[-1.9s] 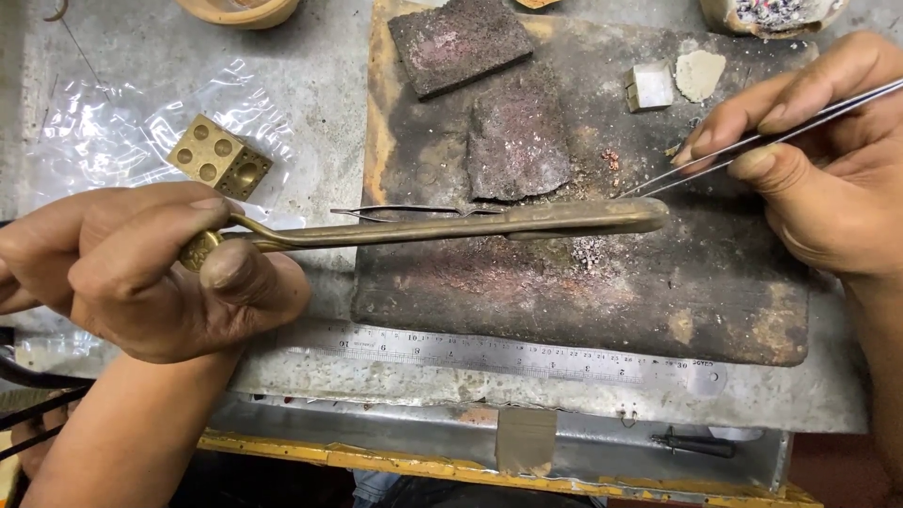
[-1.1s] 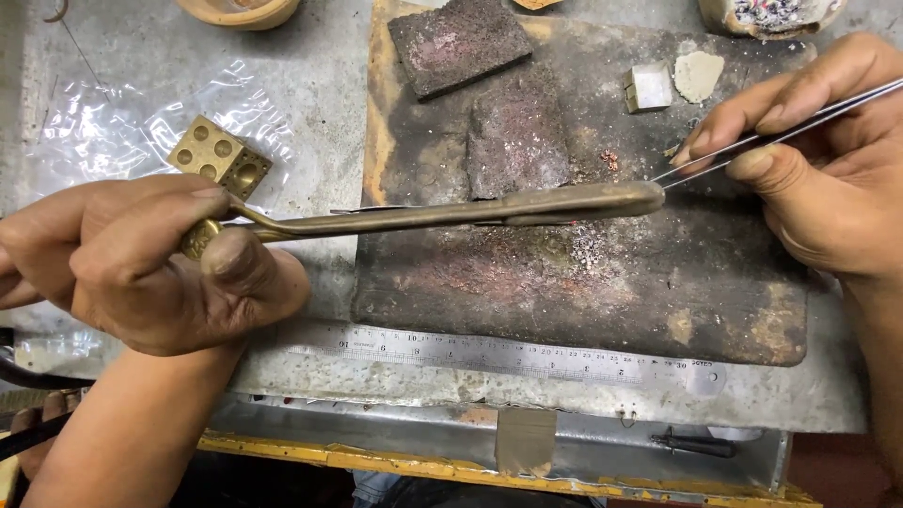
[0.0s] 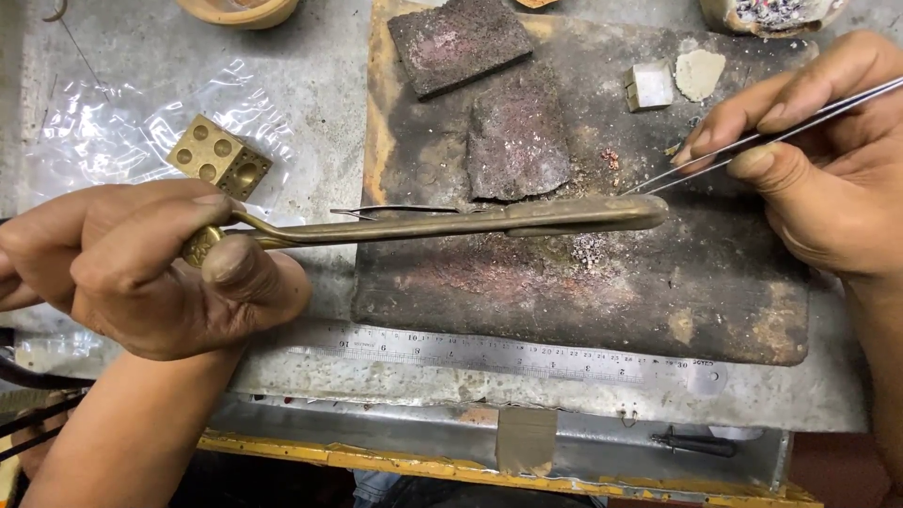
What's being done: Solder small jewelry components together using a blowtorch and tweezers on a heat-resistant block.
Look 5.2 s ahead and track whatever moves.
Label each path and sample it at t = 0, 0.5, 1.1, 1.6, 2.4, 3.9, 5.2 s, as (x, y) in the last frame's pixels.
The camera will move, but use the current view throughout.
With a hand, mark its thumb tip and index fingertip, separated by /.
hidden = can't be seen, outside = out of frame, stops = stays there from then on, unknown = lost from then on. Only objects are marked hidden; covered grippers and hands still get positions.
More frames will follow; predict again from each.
brass blowtorch with black hose: (409, 227) (409, 215) (407, 214) (385, 172) (430, 268) (427, 252) hidden
long silver tweezers: (769, 135) (768, 135) (778, 124) (773, 133) (760, 148) (761, 139) (713, 81)
left hand: (235, 243)/(199, 203) (227, 235)/(188, 195) (211, 232)/(167, 196) (173, 179)/(173, 162) (272, 270)/(245, 231) (297, 270)/(247, 216) outside
right hand: (749, 155)/(794, 111) (750, 154)/(795, 110) (759, 144)/(806, 97) (794, 126)/(790, 102) (771, 140)/(743, 136) (768, 135)/(742, 130) (784, 23)/(753, 19)

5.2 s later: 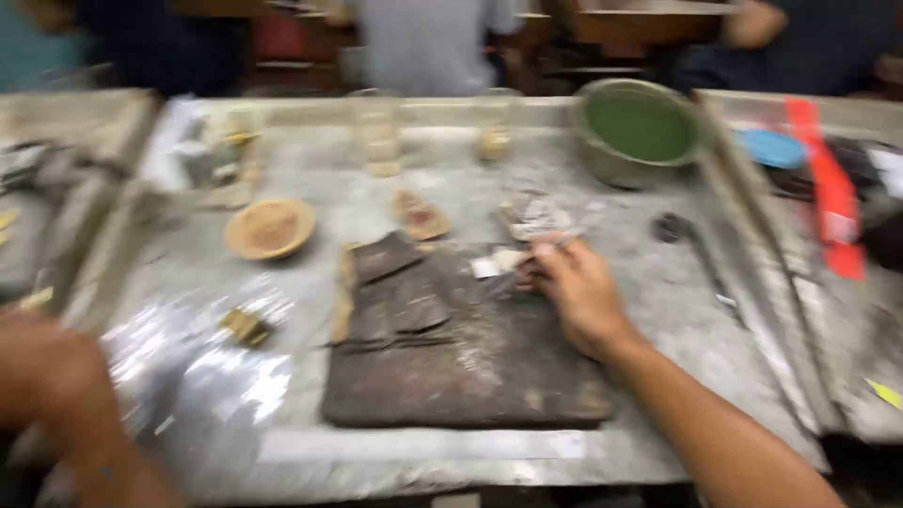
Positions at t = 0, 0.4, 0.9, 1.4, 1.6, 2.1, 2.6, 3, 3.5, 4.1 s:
brass blowtorch with black hose: hidden (95, 266) (119, 297) stops
long silver tweezers: (525, 272) (557, 241) (554, 249) (552, 256) (552, 257) (569, 235) (571, 234) (577, 229) (573, 240) (569, 259)
left hand: (29, 321)/outside (93, 299)/(79, 320) (371, 282)/(355, 287) (373, 333)/(366, 313) (370, 325)/(363, 318) (372, 320)/(368, 318) stops
right hand: (544, 247)/(533, 246) (556, 236)/(550, 234) (550, 250)/(547, 248) (546, 263)/(549, 254) (546, 261)/(552, 253) (560, 232)/(564, 233) (559, 232)/(568, 228) (567, 228)/(575, 222) (563, 246)/(566, 241) (556, 268)/(562, 260)

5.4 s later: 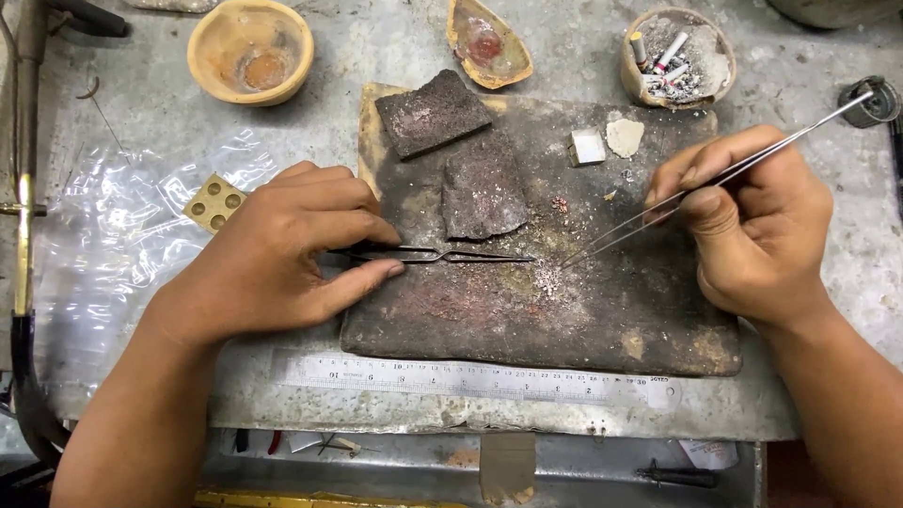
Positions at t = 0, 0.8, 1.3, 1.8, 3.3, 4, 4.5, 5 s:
long silver tweezers: (717, 181) (705, 177) (694, 186) (695, 184) (715, 180) (729, 167) (722, 169) (714, 167)
left hand: (402, 263)/(388, 251) (407, 261)/(391, 254) (407, 261)/(389, 257) (407, 259)/(388, 256) (404, 256)/(394, 231) (326, 157)/(304, 184) (322, 159)/(302, 188) (279, 139)/(258, 176)
right hand: (694, 196)/(697, 177) (691, 184)/(701, 167) (672, 198)/(690, 177) (671, 193)/(690, 176) (695, 182)/(707, 169) (703, 167)/(711, 165) stops

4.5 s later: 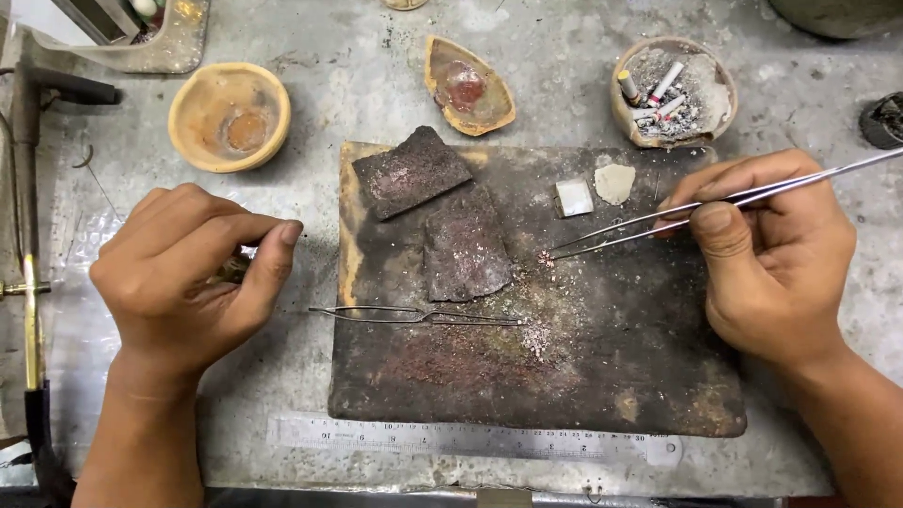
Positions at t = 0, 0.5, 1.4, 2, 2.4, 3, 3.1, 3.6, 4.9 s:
long silver tweezers: (727, 203) (718, 201) (711, 204) (707, 204) (719, 212) (699, 207) (699, 208) (711, 228) (723, 208)
left hand: (291, 215)/(274, 244) (243, 200)/(229, 235) (259, 207)/(245, 236) (261, 207)/(247, 238) (259, 208)/(248, 237) (264, 208)/(249, 239) stops
right hand: (704, 202)/(715, 196) (702, 197)/(715, 194) (697, 197)/(714, 191) (691, 199)/(710, 192) (698, 215)/(713, 201) (689, 202)/(706, 191) (690, 205)/(706, 193) (686, 239)/(698, 220) (711, 206)/(727, 196)

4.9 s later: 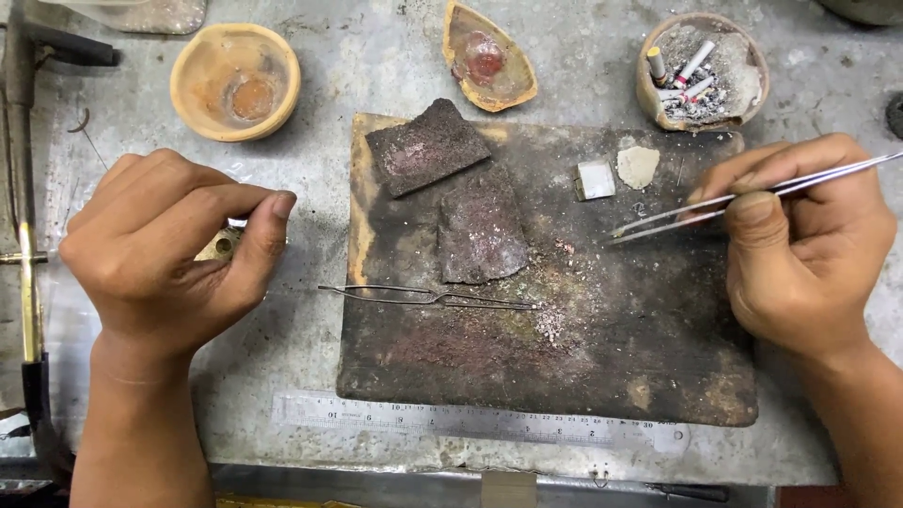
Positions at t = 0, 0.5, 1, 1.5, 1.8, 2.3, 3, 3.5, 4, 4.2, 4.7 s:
long silver tweezers: (755, 196) (742, 202) (738, 198) (749, 196) (800, 149) (763, 148) (746, 151) (771, 149) (778, 150) stops
left hand: (278, 181)/(263, 216) (279, 183)/(263, 216) (283, 187)/(264, 219) (272, 164)/(255, 200) (18, 130)/(15, 162) (75, 335)/(63, 342) (170, 452)/(190, 384) (186, 453)/(198, 381) stops
right hand: (744, 193)/(759, 184) (747, 192)/(756, 185) (747, 189)/(754, 179) (737, 192)/(744, 179) (867, 135)/(857, 116) (760, 140)/(736, 134) (740, 140)/(721, 136) (771, 147)/(753, 139) (783, 148)/(763, 137) stops

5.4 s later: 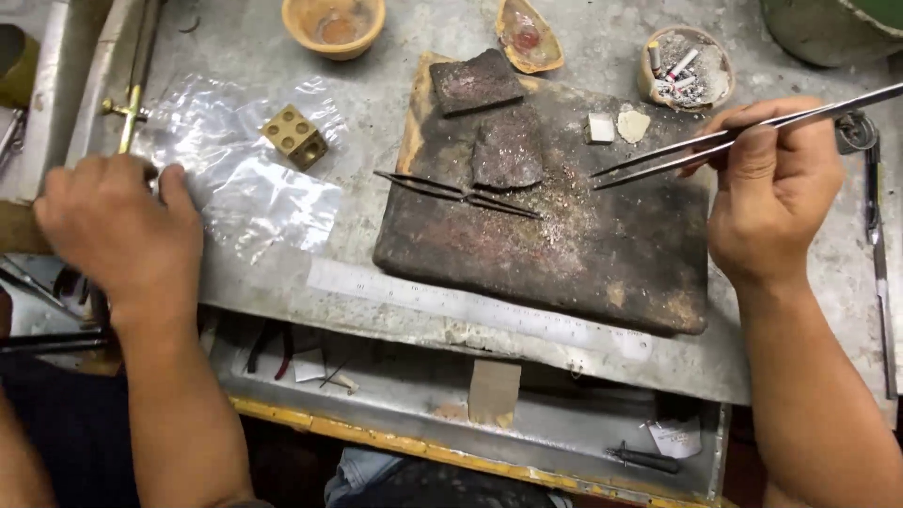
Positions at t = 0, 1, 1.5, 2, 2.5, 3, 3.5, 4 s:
brass blowtorch with black hose: (134, 106) outside (48, 275) outside (369, 84) (395, 94) stops
long silver tweezers: (748, 134) (696, 139) (686, 149) (756, 215) (837, 291) (725, 269) (691, 279) (667, 272)
red lighter: (733, 257) (733, 257) (733, 257) (733, 257) (791, 250) (683, 224) (653, 220) (629, 202)
left hand: (167, 160)/(139, 168) outside outside outside (252, 45)/(255, 80) (288, 50)/(285, 81) stops
right hand: (757, 126)/(739, 123) (698, 126)/(682, 130) (682, 143)/(665, 140) (756, 218)/(768, 194) (803, 235)/(803, 177) (678, 239)/(650, 169) (651, 225)/(649, 161) (627, 212)/(637, 181)

